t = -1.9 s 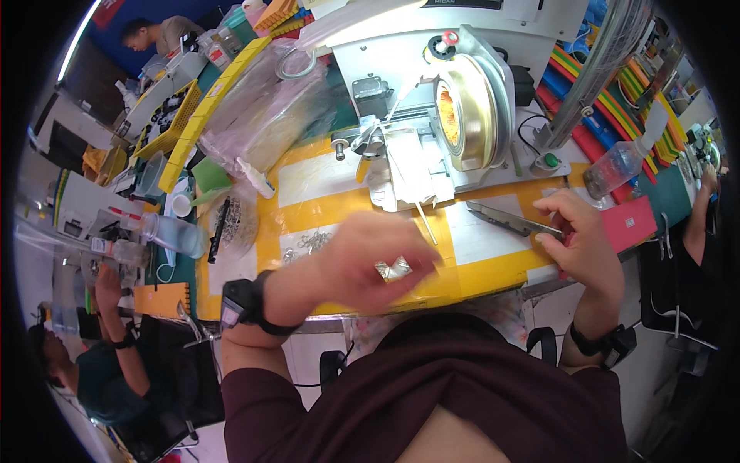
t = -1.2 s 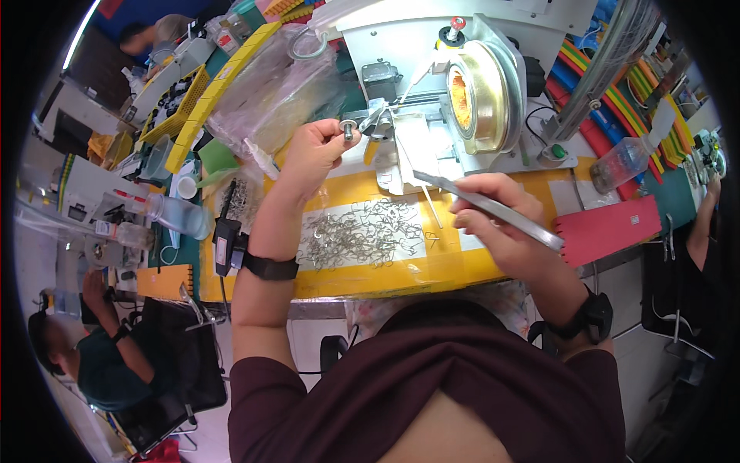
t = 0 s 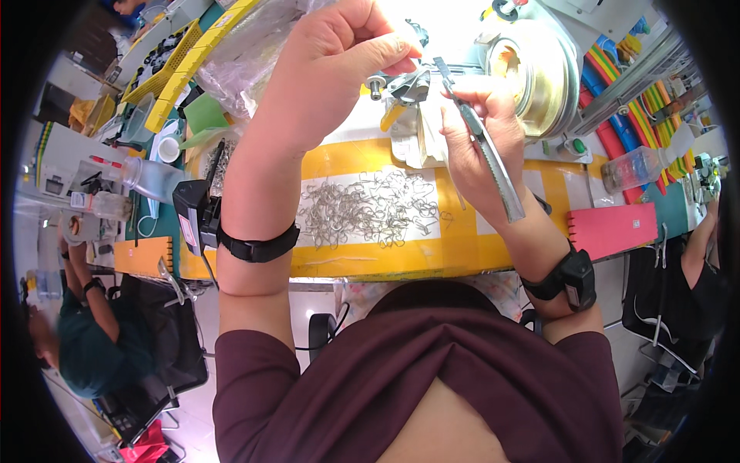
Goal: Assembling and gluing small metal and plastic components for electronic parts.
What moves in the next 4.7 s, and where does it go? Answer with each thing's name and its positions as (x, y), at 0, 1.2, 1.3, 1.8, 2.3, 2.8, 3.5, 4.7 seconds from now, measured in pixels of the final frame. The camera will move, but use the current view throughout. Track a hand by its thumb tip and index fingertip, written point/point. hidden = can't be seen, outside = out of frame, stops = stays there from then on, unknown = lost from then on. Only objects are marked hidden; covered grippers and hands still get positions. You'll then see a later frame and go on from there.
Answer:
metal utility knife: (482, 141) (533, 178) stops
black thread snips: (547, 206) (547, 206) (547, 206) (547, 206) (547, 206) (547, 206) (547, 206) (501, 176)
yellow-handled clamp lever: (390, 118) (390, 118) (390, 118) (390, 117) (380, 113) (366, 107) stops
left hand: (395, 40)/(397, 49) (321, 85)/(306, 59) (319, 92)/(304, 62) (362, 65)/(377, 101) (424, 65)/(409, 56) (439, 138)/(478, 93) (452, 146)/(457, 140) (460, 160)/(465, 151)
right hand: (447, 111)/(457, 94) (521, 204)/(507, 204) (514, 204)/(496, 204) (439, 68)/(444, 77) (444, 63)/(447, 74) (490, 130)/(476, 136) (483, 148)/(470, 161) (492, 188)/(490, 174)

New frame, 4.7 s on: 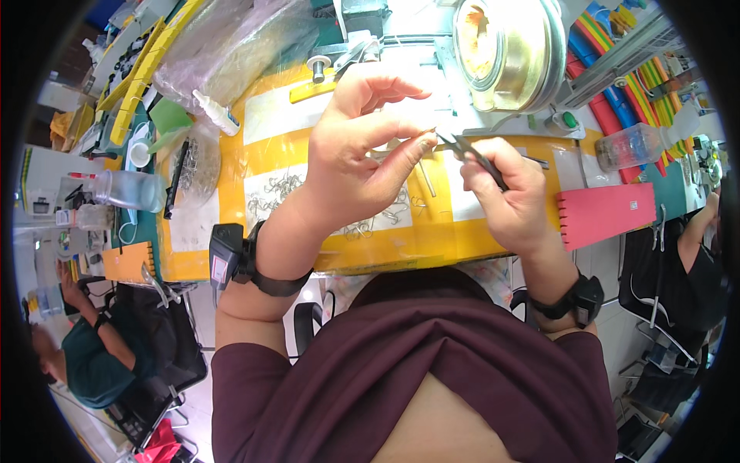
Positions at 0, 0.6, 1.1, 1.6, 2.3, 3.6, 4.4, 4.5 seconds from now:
metal utility knife: (527, 160) (527, 160) (527, 160) (527, 160) (527, 160) (506, 158) (512, 205) (508, 201)
black thread snips: (476, 157) (498, 178) stops
small white squeeze bottle with green nozzle: (684, 123) (684, 123) (657, 125) (551, 32) (707, 158) (686, 125) stops
left hand: (426, 141)/(430, 131) (404, 139)/(409, 133) (426, 135)/(432, 130) (426, 138)/(427, 133) (415, 133)/(415, 128) (428, 132)/(433, 124) (431, 138)/(433, 129) (431, 138)/(433, 129)
right hand: (468, 170)/(465, 155) (663, 125)/(680, 133) (667, 131)/(642, 72) (493, 53)/outside (714, 155)/(703, 134) (509, 169)/(512, 159) (452, 159)/(480, 146) (449, 158)/(475, 145)

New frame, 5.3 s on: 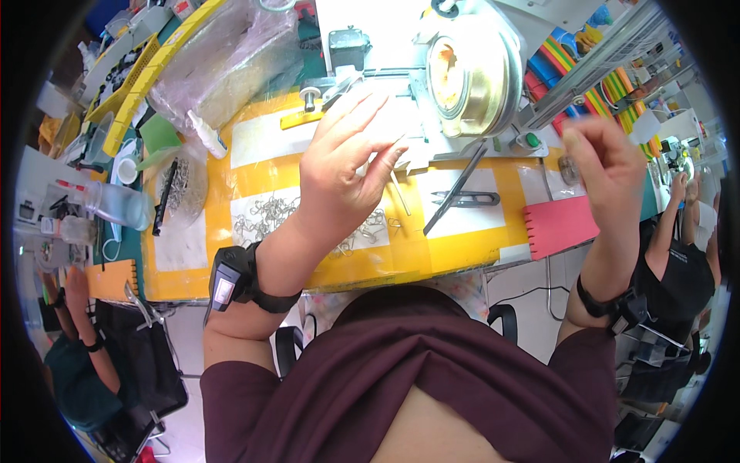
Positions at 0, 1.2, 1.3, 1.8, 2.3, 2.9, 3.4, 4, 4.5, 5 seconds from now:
left hand: (399, 146)/(392, 141) (434, 104)/(428, 97) (436, 100)/(429, 99) (433, 133)/(430, 114) (503, 220)/(532, 191) (442, 222)/(438, 226) (432, 223)/(435, 217) (436, 212)/(439, 205) (427, 220)/(433, 215) (506, 277)/(516, 273)
right hand: (563, 135)/(560, 131) (560, 85)/(562, 96) (559, 88)/(562, 100) (567, 158)/(569, 162) (544, 252)/(549, 245) (573, 122)/(574, 110) unknown

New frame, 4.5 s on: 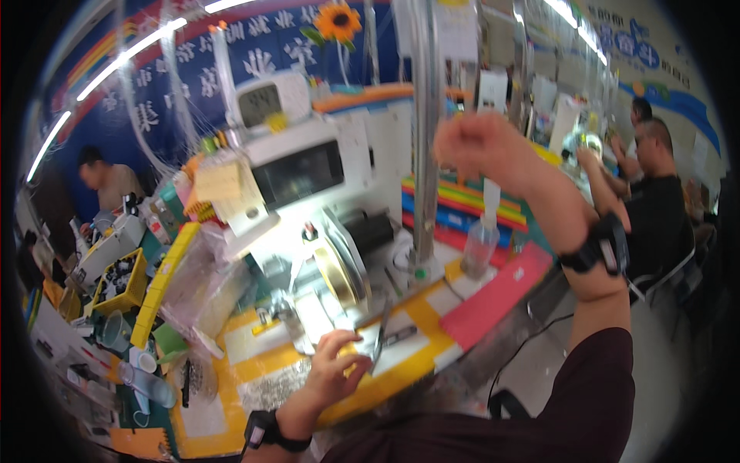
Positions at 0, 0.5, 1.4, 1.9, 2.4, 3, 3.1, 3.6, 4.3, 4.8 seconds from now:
left hand: (365, 362)/(364, 357) (429, 372)/(431, 366) (454, 368)/(455, 363) (458, 371)/(458, 367) (466, 356)/(471, 344) (460, 372)/(472, 339) (459, 372)/(472, 342) (454, 388)/(465, 348) (327, 392)/(325, 387) (320, 358)/(306, 345)

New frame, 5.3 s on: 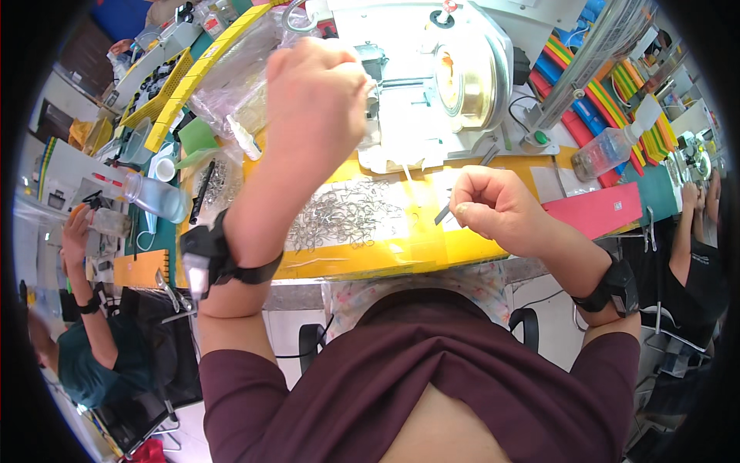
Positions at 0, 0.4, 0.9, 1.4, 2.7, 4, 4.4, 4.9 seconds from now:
yellow-handled clamp lever: (326, 120) (326, 120) (326, 120) (355, 128) stops
left hand: (368, 83)/(361, 84) (366, 153)/(365, 164) (309, 135)/(293, 99) (342, 162)/(315, 111) (501, 190)/(499, 183) (395, 101)/(388, 99) (324, 90)/(313, 97) (317, 120)/(318, 119)
right hand: (454, 204)/(458, 209) (404, 154)/(408, 166) (389, 76)/(383, 87) (400, 114)/(379, 104) (475, 203)/(468, 201) (467, 83)/(458, 80) (501, 72)/(502, 78) (581, 87)/(578, 91)

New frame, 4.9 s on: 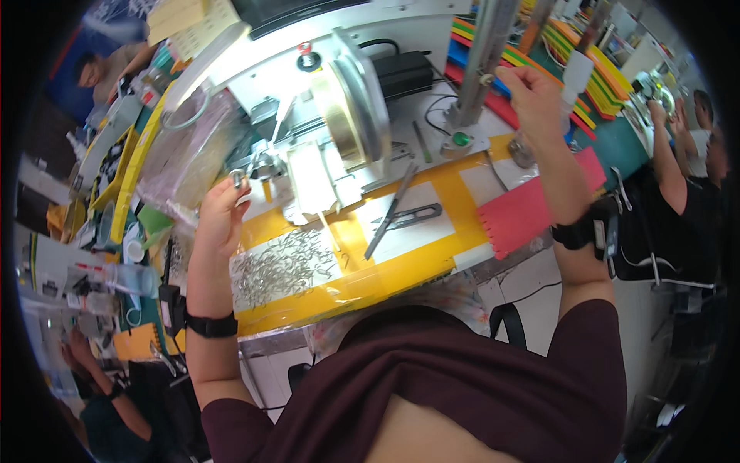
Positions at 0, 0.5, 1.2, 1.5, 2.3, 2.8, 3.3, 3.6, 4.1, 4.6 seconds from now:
thin pale stick: (328, 233) (328, 233) (328, 233) (328, 233) (328, 233) (325, 220) (341, 219) (365, 188) (327, 176) (336, 221)
left hand: (244, 183)/(245, 181) (245, 177)/(248, 177) (254, 143)/(269, 141) (288, 180)/(283, 178) (292, 112)/(285, 114) (287, 180)/(286, 181) (284, 175)/(283, 175) (291, 182)/(289, 181) (293, 184)/(289, 184) (289, 184)/(283, 183)
right hand: (498, 70)/(497, 75) (500, 71)/(501, 82) (361, 235)/(343, 218) (291, 169)/(291, 175) (297, 114)/(303, 110) (349, 235)/(324, 218) (348, 219)/(346, 207) (388, 194)/(378, 186) (367, 175)/(352, 167) (362, 241)/(352, 227)

